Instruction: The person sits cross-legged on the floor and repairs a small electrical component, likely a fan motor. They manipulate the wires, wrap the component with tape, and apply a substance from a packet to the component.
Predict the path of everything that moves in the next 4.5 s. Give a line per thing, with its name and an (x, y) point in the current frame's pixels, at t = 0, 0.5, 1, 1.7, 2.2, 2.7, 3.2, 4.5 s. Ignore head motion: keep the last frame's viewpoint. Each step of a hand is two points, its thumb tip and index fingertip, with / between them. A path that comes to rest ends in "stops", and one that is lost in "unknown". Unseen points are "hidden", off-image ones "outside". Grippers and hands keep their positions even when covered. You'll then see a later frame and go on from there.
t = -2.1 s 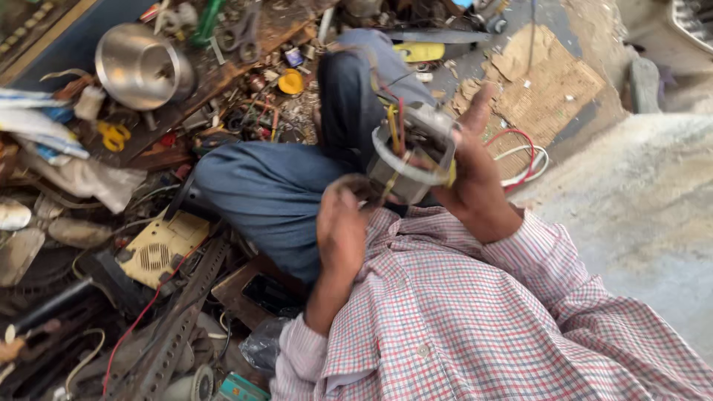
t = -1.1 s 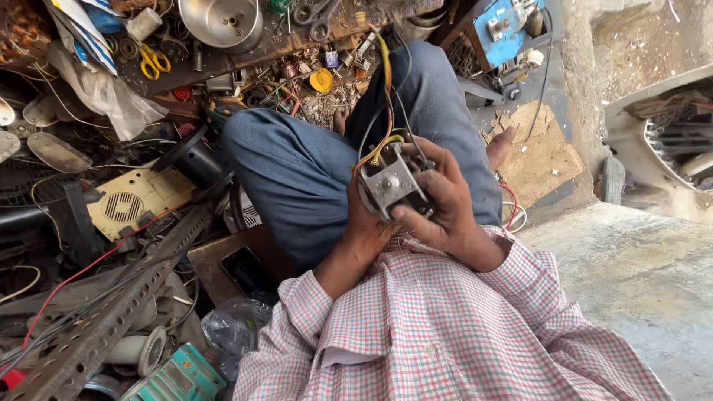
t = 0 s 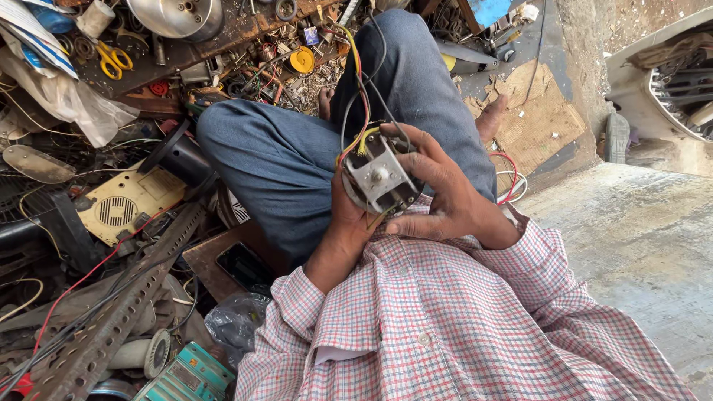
small motor stator with wires: (379, 176) (419, 145) (409, 148) (416, 170) (412, 231) (407, 257) (403, 261) (413, 251)
left hand: (349, 148)/(378, 141) (372, 146)/(395, 137) (367, 146)/(391, 134) (388, 181)/(404, 156) (332, 171)/(333, 161) (417, 219)/(433, 213) (415, 230)/(422, 222) (424, 215)/(436, 207)
right hand: (392, 234)/(381, 164) (457, 159)/(416, 113) (439, 164)/(411, 117) (407, 220)/(419, 165) (430, 283)/(407, 229) (415, 304)/(401, 257) (418, 305)/(405, 260) (419, 297)/(401, 243)

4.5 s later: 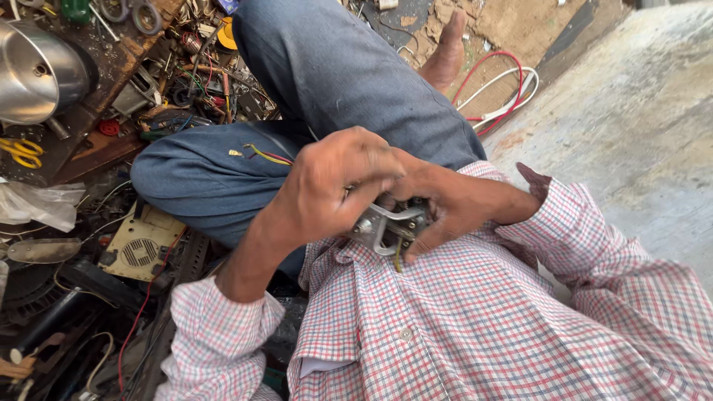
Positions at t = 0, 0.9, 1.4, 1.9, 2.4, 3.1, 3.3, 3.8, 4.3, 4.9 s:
small motor stator with wires: (392, 225) (389, 234) (391, 225) (380, 210) (402, 185) (410, 171) (419, 152) (395, 96) (448, 169) (404, 19)
motor rotor with shaft and end plate: hidden hidden hidden hidden hidden outside outside outside outside (195, 210)
small whitish cylindrical part: hidden hidden hidden (311, 142) (186, 10) hidden hidden hidden hidden hidden
left hand: (389, 187)/(399, 175) (389, 208)/(392, 193) (382, 214)/(392, 192) (295, 127)/(301, 122) outside outside outside (207, 31)/(176, 4) outside (189, 219)/(170, 174)
right hand: (415, 263)/(380, 216) (411, 253)/(381, 218) (415, 245)/(388, 203) (422, 250)/(378, 222) (447, 209)/(394, 171) (464, 181)/(401, 158) (472, 145)/(405, 116) (477, 59)/(422, 43) (569, 92)/(477, 94) outside

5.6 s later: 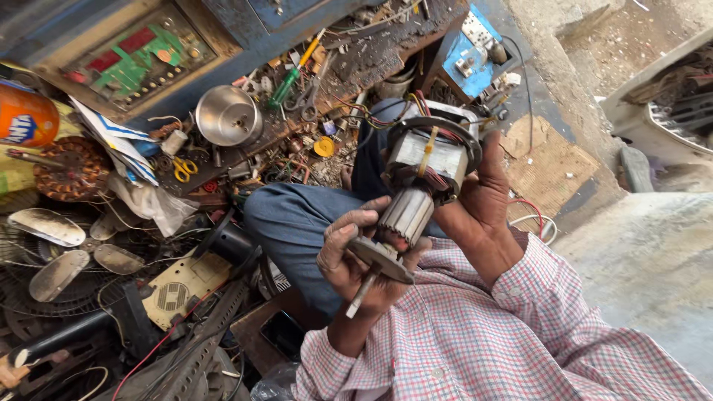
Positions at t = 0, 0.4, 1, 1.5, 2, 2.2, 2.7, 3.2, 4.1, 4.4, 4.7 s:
small motor stator with wires: (432, 154) (473, 147) (470, 182) (464, 192) (448, 195) (445, 200) (437, 201) (439, 212) stops
motor rotor with shaft and end plate: (392, 234) (312, 208) hidden hidden (320, 72) (320, 72) (320, 72) (320, 72) hidden hidden hidden
left hand: (432, 255)/(359, 223) (303, 203)/(288, 187) (341, 58)/(342, 28) (331, 89)/(318, 37) (323, 101)/(300, 48) (332, 117)/(292, 77) (435, 234)/(399, 186) (455, 248)/(407, 193) (465, 246)/(434, 195) stops
right hand: (501, 133)/(428, 114) (532, 137)/(477, 117) (521, 180)/(478, 161) (510, 184)/(485, 168) (491, 197)/(490, 148) (489, 203)/(489, 153) (473, 214)/(450, 159) (480, 218)/(442, 190) (474, 221)/(443, 188) (472, 225)/(442, 191) (470, 227)/(444, 192)

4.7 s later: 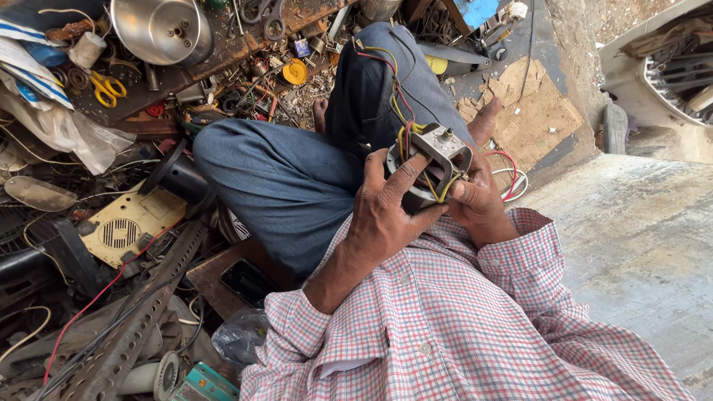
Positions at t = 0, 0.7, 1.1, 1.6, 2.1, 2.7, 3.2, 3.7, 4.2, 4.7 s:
small motor stator with wires: (430, 165) (436, 167) (439, 167) (449, 159) (453, 163) (354, 202) (375, 155) (352, 152) (347, 158) (343, 163)
left hand: (446, 211)/(428, 149) (450, 209)/(419, 145) (451, 208)/(419, 146) (444, 200)/(444, 128) (451, 194)/(440, 130) (363, 231)/(311, 179) (372, 177)/(355, 133) (257, 255)/(199, 260) outside outside
right hand: (458, 188)/(432, 142) (463, 185)/(433, 137) (465, 190)/(433, 141) (477, 186)/(478, 137) (500, 179)/(486, 133) (410, 178)/(399, 145) (374, 188)/(375, 153) (366, 170)/(357, 141) (361, 164)/(358, 142) (359, 168)/(354, 149)

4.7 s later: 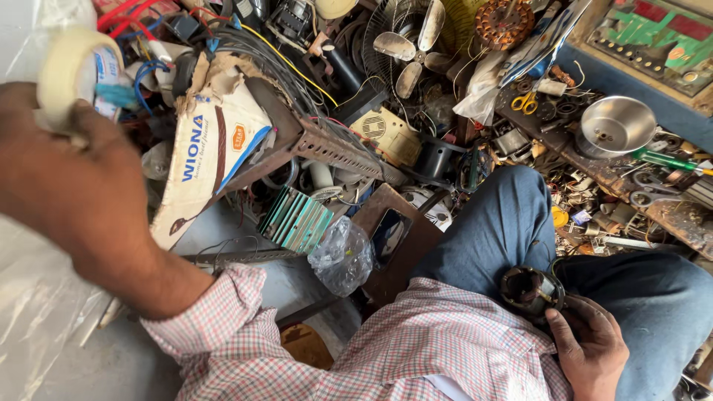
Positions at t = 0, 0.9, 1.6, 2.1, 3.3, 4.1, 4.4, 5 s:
roll of masking tape: (80, 80) (550, 278) (571, 317) (557, 298) (591, 296) (593, 296) (598, 297) (601, 301)
left hand: (96, 139)/(75, 111) (514, 251)/(528, 258) (555, 313)/(585, 306) (542, 275)/(544, 264) (554, 294)/(587, 262) (566, 287)/(593, 251) (565, 286)/(600, 267) (572, 284)/(607, 260)
right hand: (551, 313)/(566, 303) (578, 339)/(563, 308) (565, 338)/(553, 321) (531, 349)/(549, 319) (536, 326)/(549, 316) (549, 321)/(569, 314) (546, 321)/(565, 314) (553, 322)/(573, 315)

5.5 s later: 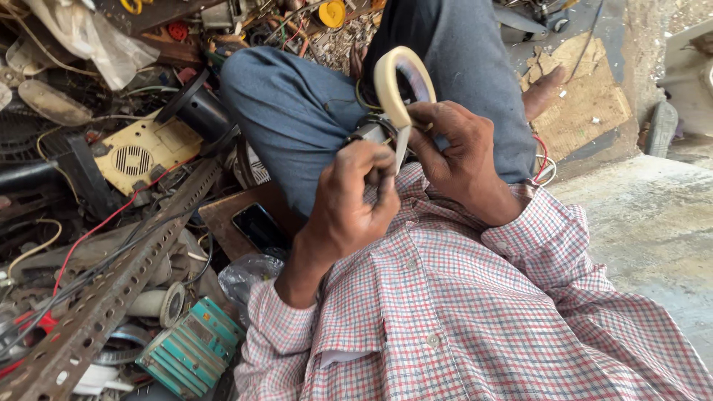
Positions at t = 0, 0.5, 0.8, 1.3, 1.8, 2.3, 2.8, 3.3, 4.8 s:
roll of masking tape: (404, 89) (390, 113) (431, 77) (474, 138) (484, 132) stops
strip of masking tape: (401, 148) (384, 164) (401, 228) (315, 159) (326, 179) (371, 196) (371, 157) (379, 149) (376, 145)
left hand: (396, 175)/(385, 148) (373, 186)/(361, 162) (361, 247)/(361, 225) (290, 161)/(281, 130) (300, 177)/(292, 152) (342, 201)/(335, 151) (346, 144)/(329, 103) (356, 128)/(344, 116) (363, 124)/(350, 114)
right hand: (407, 132)/(409, 111) (401, 143)/(402, 127) (438, 109)/(440, 100) (448, 189)/(456, 177) (364, 163)/(352, 133) (413, 217)/(382, 181) (396, 172)/(399, 161) (399, 167)/(400, 158) (382, 170)/(386, 147)

